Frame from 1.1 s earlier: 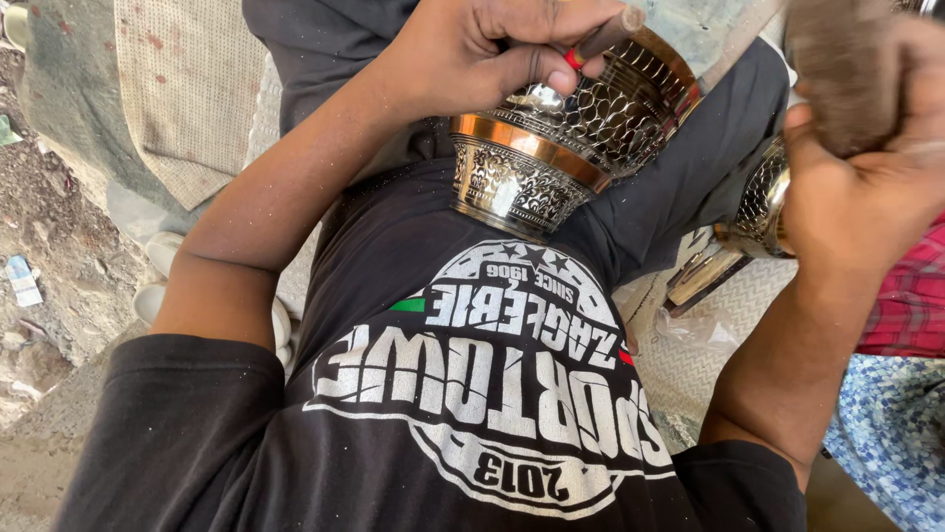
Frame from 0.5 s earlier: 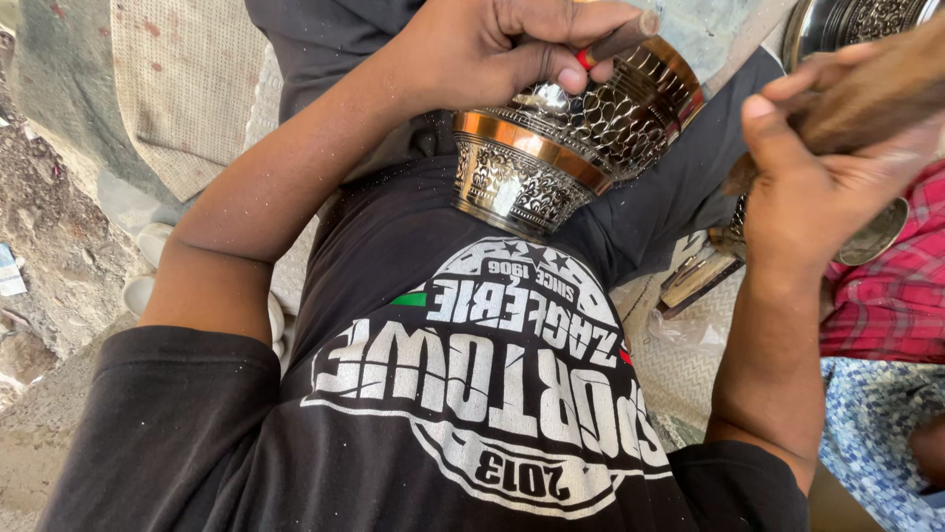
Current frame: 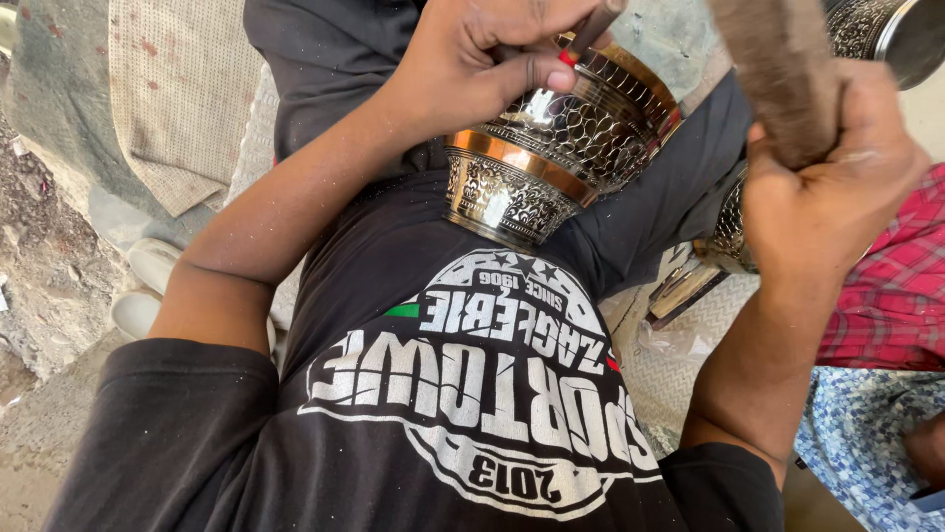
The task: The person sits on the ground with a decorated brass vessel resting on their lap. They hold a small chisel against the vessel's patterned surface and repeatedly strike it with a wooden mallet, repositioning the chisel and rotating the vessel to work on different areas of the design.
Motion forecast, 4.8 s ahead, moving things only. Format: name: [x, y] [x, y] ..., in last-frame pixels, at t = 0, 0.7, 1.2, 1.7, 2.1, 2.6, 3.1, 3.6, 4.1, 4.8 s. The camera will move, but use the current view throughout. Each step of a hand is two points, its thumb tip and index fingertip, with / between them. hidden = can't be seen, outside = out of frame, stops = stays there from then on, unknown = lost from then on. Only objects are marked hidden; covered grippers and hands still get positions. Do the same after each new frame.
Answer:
small metal chisel with red band: [589, 33] [585, 49] [585, 61] [585, 69] [578, 77] [576, 81] [592, 69] [603, 57] stops
wooden stick mallet: [780, 71] [706, 28] [800, 48] [839, 48] [661, 34] [760, 73] [856, 59] [732, 40] [868, 52] [861, 60]
left hand: [571, 76]/[605, 14] [575, 85]/[602, 22] [571, 99]/[602, 38] [571, 107]/[599, 49] [564, 112]/[595, 56] [560, 120]/[589, 75] [576, 109]/[610, 46] [580, 96]/[618, 34] [585, 99]/[614, 49] [589, 97]/[621, 33]
right hand: [771, 153]/[785, 115] [769, 86]/[795, 25] [723, 84]/[771, 31] [724, 68]/[768, 45] [733, 96]/[733, 51] [744, 125]/[758, 90] [808, 112]/[840, 54] [818, 103]/[821, 48] [753, 89]/[803, 37] [798, 98]/[833, 51]

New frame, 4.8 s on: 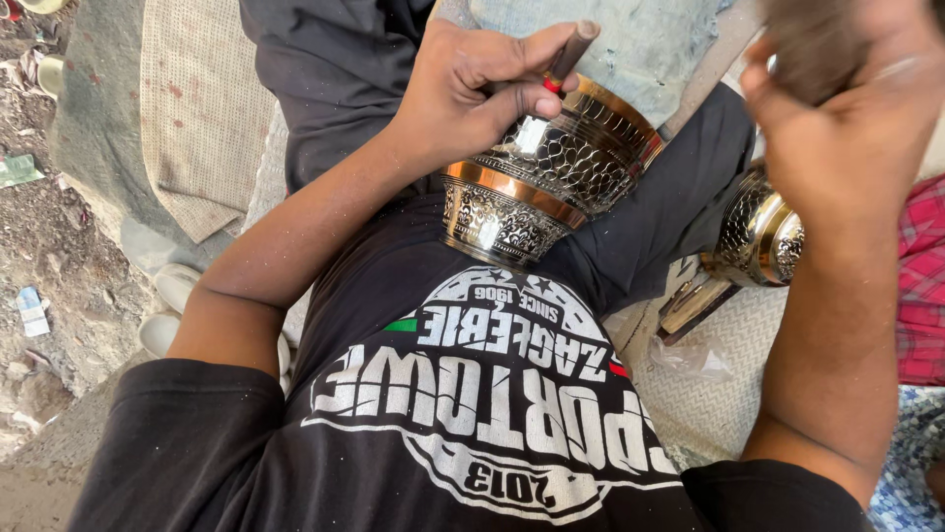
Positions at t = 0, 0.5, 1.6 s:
wooden stick mallet: [815, 44] [730, 44] [656, 48]
left hand: [561, 98]/[581, 36] [556, 103]/[574, 45] [554, 104]/[570, 57]
right hand: [762, 85]/[787, 38] [757, 86]/[738, 24] [731, 101]/[751, 70]

